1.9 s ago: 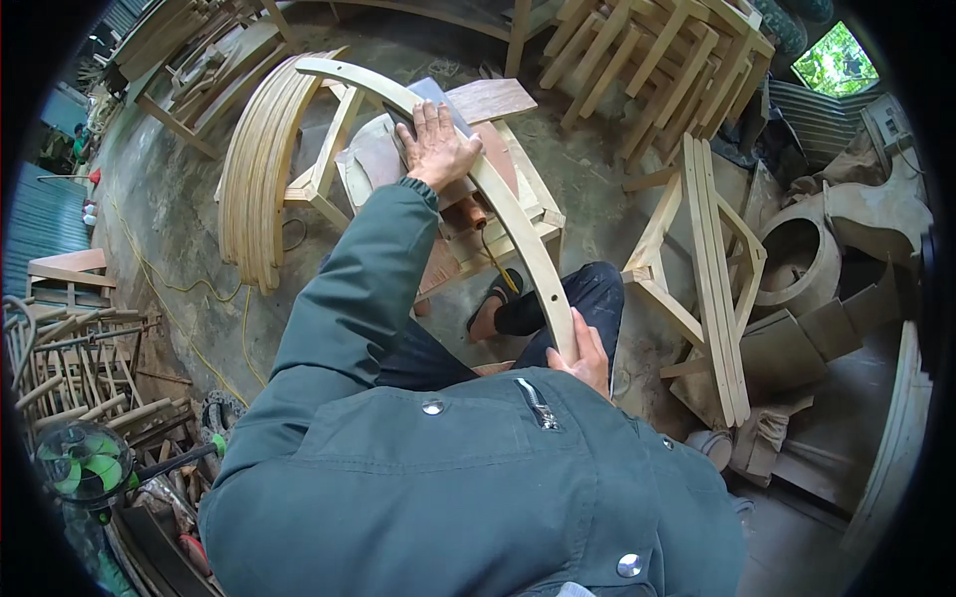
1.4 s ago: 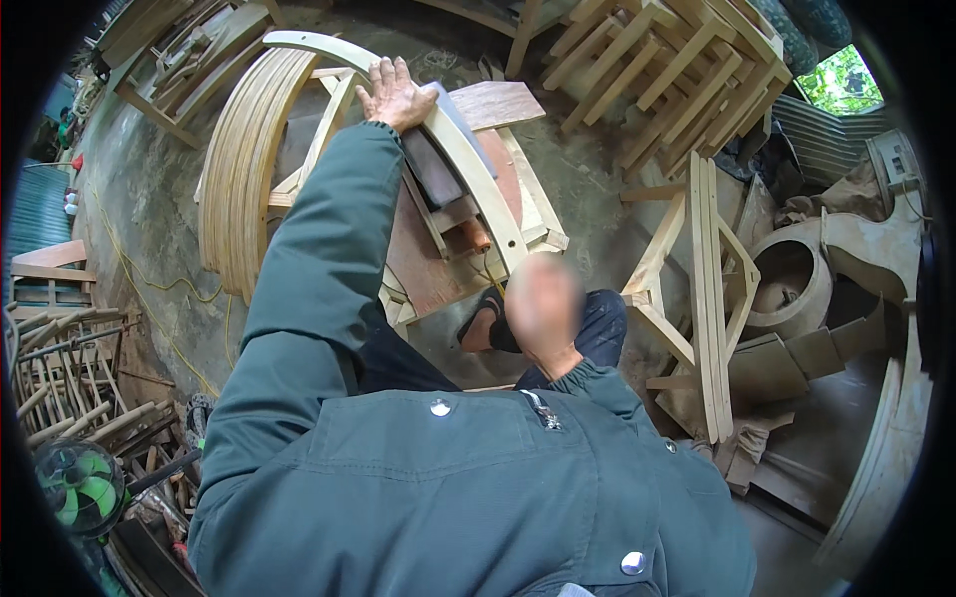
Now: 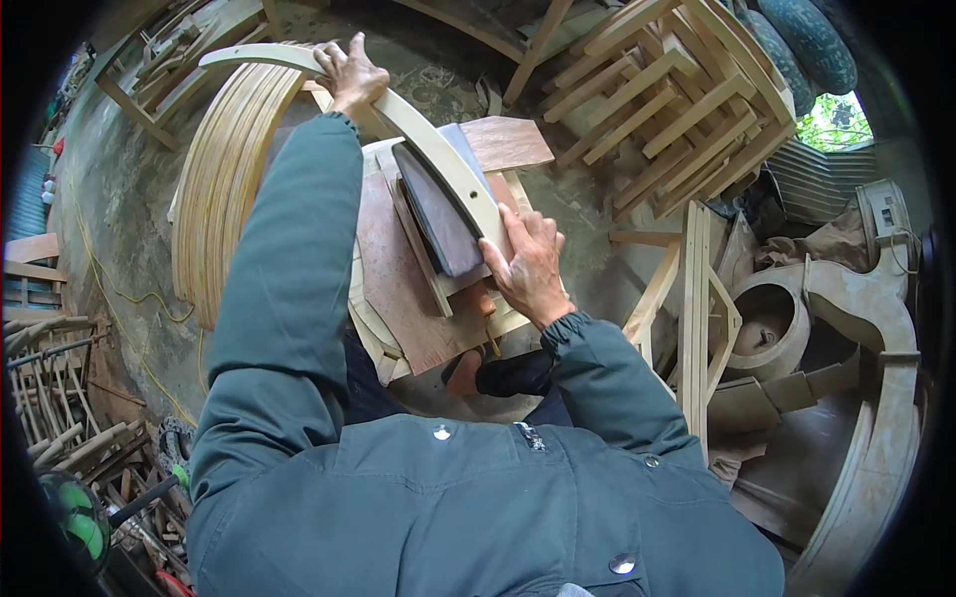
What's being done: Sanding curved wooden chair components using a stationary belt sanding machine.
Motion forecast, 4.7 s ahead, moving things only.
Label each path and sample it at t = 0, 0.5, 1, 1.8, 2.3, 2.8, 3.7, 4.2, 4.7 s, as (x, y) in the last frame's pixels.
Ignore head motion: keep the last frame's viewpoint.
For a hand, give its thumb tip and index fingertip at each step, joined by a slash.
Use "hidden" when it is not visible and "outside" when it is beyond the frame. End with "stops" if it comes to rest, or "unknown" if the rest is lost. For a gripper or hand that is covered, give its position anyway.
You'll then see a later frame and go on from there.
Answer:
curved light wooden chair rail: (376, 97) (454, 164) (551, 288) (619, 362) (550, 362) (523, 363) (532, 386) (582, 333) (572, 394)
left hand: (375, 71)/(357, 33) (435, 120)/(403, 80) (451, 159)/(404, 120) (576, 287)/(569, 278) (560, 314)/(535, 282) (501, 255)/(478, 206) (516, 303)/(498, 246) (519, 247)/(477, 199) (557, 308)/(552, 307)
right hand: (485, 248)/(504, 206) (546, 363)/(567, 321) (618, 477)/(638, 452) (637, 535)/(653, 531) (622, 510)/(627, 502) (651, 499)/(655, 490) (647, 523)/(656, 510) (731, 464)/(737, 441) (697, 521)/(703, 514)

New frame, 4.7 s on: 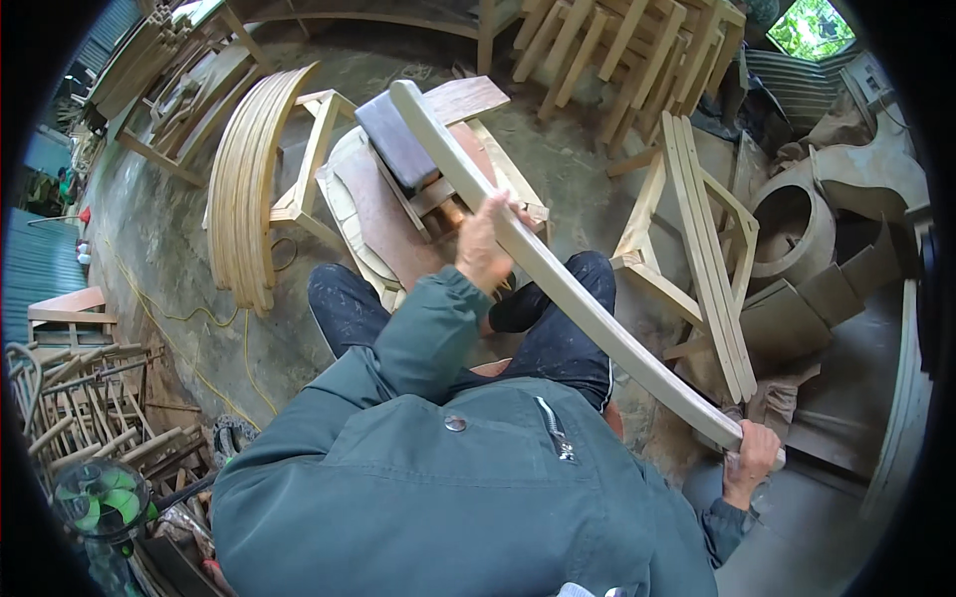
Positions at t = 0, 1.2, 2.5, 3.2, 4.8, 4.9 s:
curved light wooden chair rail: (545, 272) (445, 240) (453, 125) (523, 242) (539, 168) (541, 169)
left hand: (507, 188)/(508, 194) (416, 188)/(418, 189) (496, 199)/(509, 200) (477, 196)/(512, 187) (485, 248)/(491, 244) (497, 251)/(505, 248)
right hand: (738, 437)/(743, 426) (669, 398)/(672, 387) (563, 182)/(539, 134) (731, 420)/(723, 368) (646, 388)/(659, 342) (640, 379)/(655, 334)

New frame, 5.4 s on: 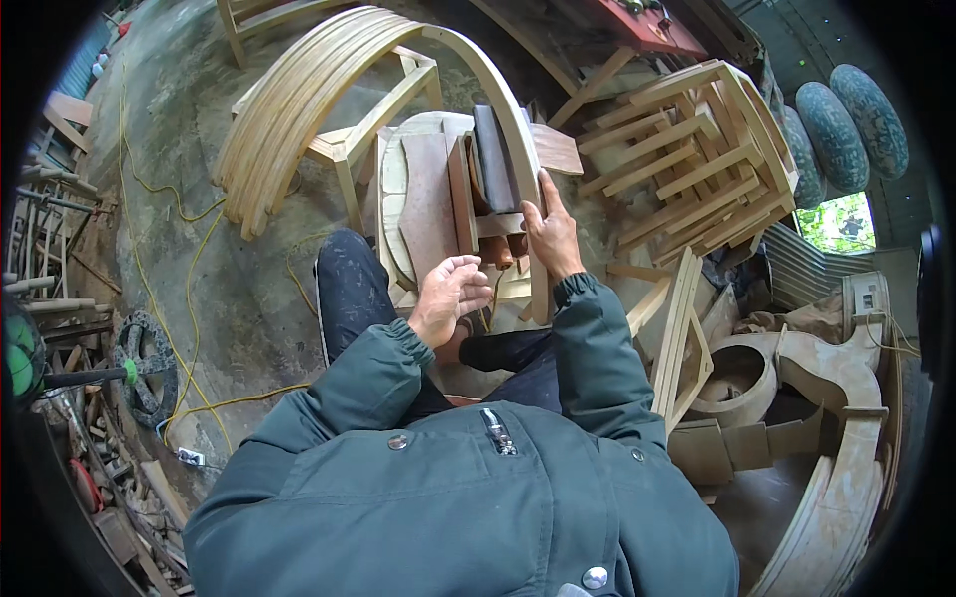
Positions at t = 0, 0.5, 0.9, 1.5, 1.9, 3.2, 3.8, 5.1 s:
curved light wooden chair rail: (490, 78) (597, 262) (543, 200) (538, 205) (586, 319) (633, 283) (529, 134) (520, 123)
left hand: (473, 266)/(477, 262) (524, 305)/(526, 303) (507, 296)/(510, 295) (531, 272)/(533, 275) (578, 261)/(583, 276) (614, 262)/(631, 278) (489, 253)/(499, 256) (457, 251)/(464, 251)
right hand: (529, 208)/(546, 175) (591, 475)/(612, 453) (595, 368)/(610, 333) (604, 372)/(605, 327) (598, 471)/(617, 456) (716, 373)/(718, 349) (539, 160)/(546, 142) (530, 173)/(538, 150)

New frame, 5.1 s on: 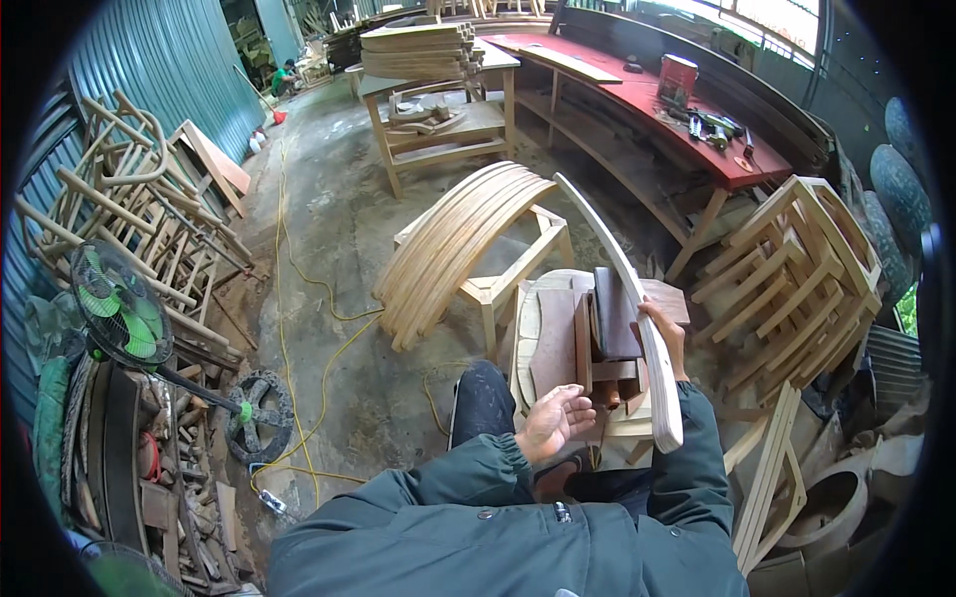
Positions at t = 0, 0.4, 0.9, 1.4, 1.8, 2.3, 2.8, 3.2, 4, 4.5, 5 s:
curved light wooden chair rail: (630, 284) (664, 368) (662, 433) (663, 400) (646, 361) (613, 247) (624, 291) (630, 355) (694, 431) (668, 373) (637, 309)
left hand: (575, 388)/(581, 389) (652, 391)/(661, 403) (665, 393)/(666, 403) (676, 399)/(670, 410) (658, 395)/(660, 399) (601, 388)/(604, 383) (611, 399)/(618, 400) (645, 377)/(643, 374) (668, 414)/(693, 412) (643, 387)/(665, 365) (585, 401)/(595, 383)
right hand: (638, 326)/(644, 306) (662, 421)/(680, 400) outside/(700, 577) (644, 593)/(677, 554) (650, 544)/(680, 506) (633, 378)/(653, 350) (636, 441)/(656, 407) (636, 539)/(657, 501) outside/(745, 585) (659, 493)/(690, 455) (639, 374)/(661, 343)

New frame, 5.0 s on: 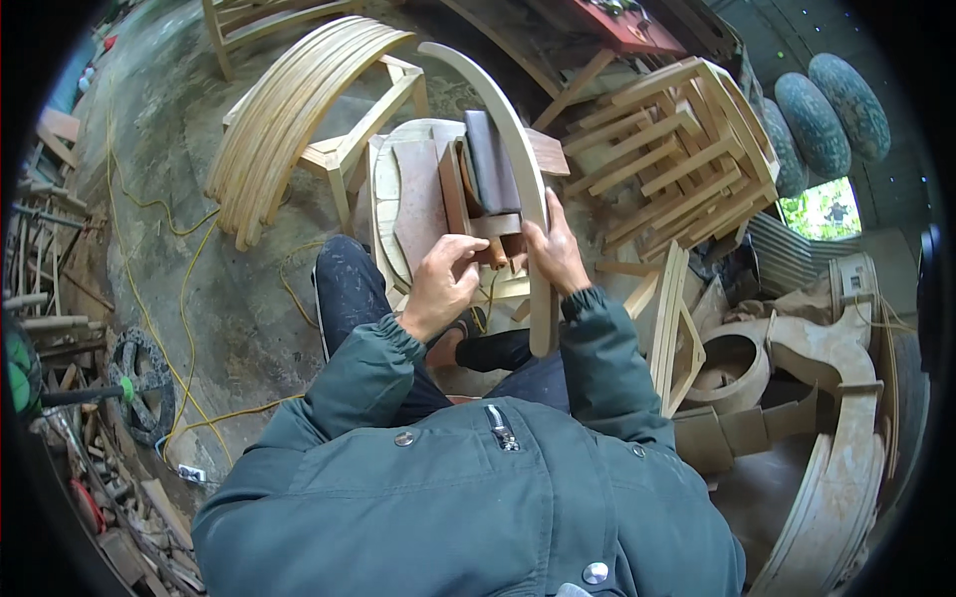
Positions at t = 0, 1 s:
curved light wooden chair rail: (523, 157) (471, 150)
left hand: (473, 267)/(483, 244) (542, 245)/(535, 241)
right hand: (531, 230)/(552, 196) (553, 287)/(554, 252)

